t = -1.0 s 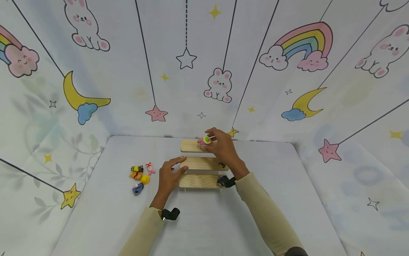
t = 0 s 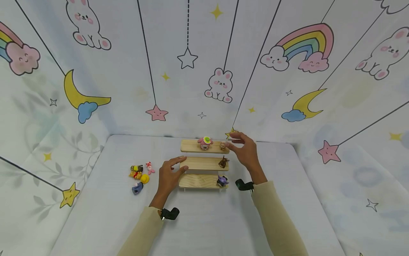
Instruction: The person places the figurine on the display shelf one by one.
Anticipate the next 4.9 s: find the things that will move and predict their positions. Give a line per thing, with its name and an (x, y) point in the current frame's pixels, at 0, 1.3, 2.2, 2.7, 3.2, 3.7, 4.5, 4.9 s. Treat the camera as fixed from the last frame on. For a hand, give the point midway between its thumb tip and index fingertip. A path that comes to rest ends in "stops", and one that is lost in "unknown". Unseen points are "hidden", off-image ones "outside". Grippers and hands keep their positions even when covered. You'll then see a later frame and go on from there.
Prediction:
small pink Piglet figurine: (150, 168) (150, 168) (150, 168) (150, 168) (150, 168) (152, 165) (160, 154) (166, 149)
left hand: (188, 163) (180, 160) (155, 163) (153, 165) (153, 168) (153, 165) (163, 153) (169, 150)
right hand: (229, 140) (225, 146) stops

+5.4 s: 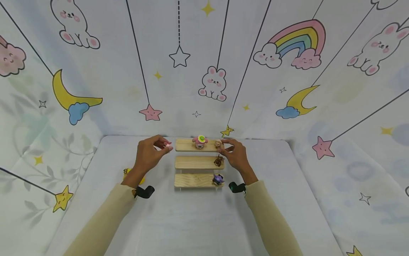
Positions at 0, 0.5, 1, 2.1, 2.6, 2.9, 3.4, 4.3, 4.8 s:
small pink Piglet figurine: (167, 144) (175, 141) (179, 140) stops
left hand: (171, 146) (178, 142) (182, 140) (184, 141) (184, 141) (181, 142) (171, 144) (148, 149) (136, 154)

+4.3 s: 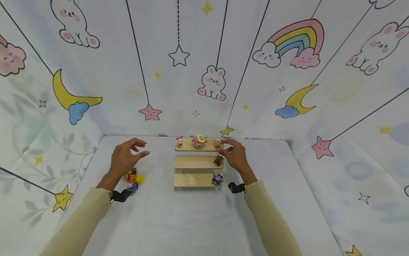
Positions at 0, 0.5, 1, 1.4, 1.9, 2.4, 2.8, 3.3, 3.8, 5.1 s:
yellow and dark Minion figurine: (133, 171) (133, 171) (133, 171) (133, 171) (133, 170) (133, 166) (135, 166) (136, 166) (137, 164) (152, 154)
left hand: (147, 149) (136, 154) (131, 162) (131, 167) (134, 170) (137, 167) (140, 166) (137, 166) (137, 163) (154, 152)

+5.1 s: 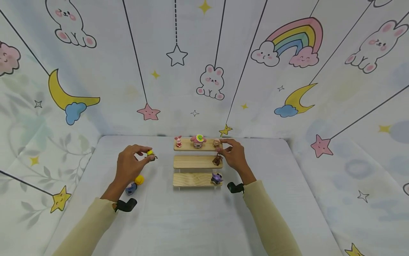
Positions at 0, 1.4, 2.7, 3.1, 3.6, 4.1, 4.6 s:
yellow and dark Minion figurine: (151, 154) (177, 155) (197, 158) (200, 158) stops
left hand: (152, 152) (180, 154) (200, 157) (203, 157) (204, 158) (204, 158) (198, 158)

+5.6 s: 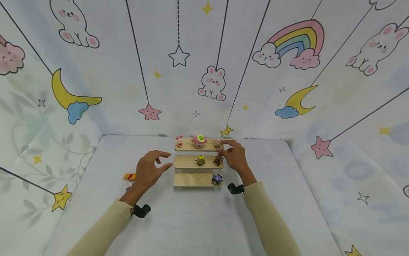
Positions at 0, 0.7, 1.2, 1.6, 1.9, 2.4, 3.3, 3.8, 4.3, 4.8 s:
Winnie the Pooh figurine: (130, 177) (130, 177) (130, 177) (130, 177) (130, 177) (131, 176) (131, 171) (130, 172) (131, 169) (136, 164)
left hand: (172, 160) (149, 164) (134, 168) (132, 172) (133, 172) (131, 173) (136, 170) (135, 171) (135, 169) (139, 164)

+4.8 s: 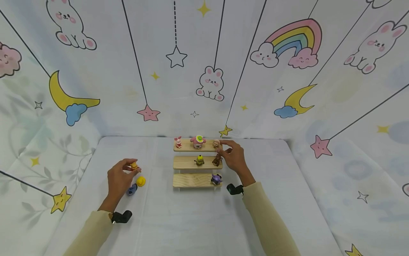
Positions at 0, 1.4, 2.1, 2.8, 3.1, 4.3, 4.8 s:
Winnie the Pooh figurine: (134, 166) (164, 159) (177, 158) stops
left hand: (138, 165) (169, 157) (182, 157) (185, 159) (184, 159) (172, 161) (156, 163)

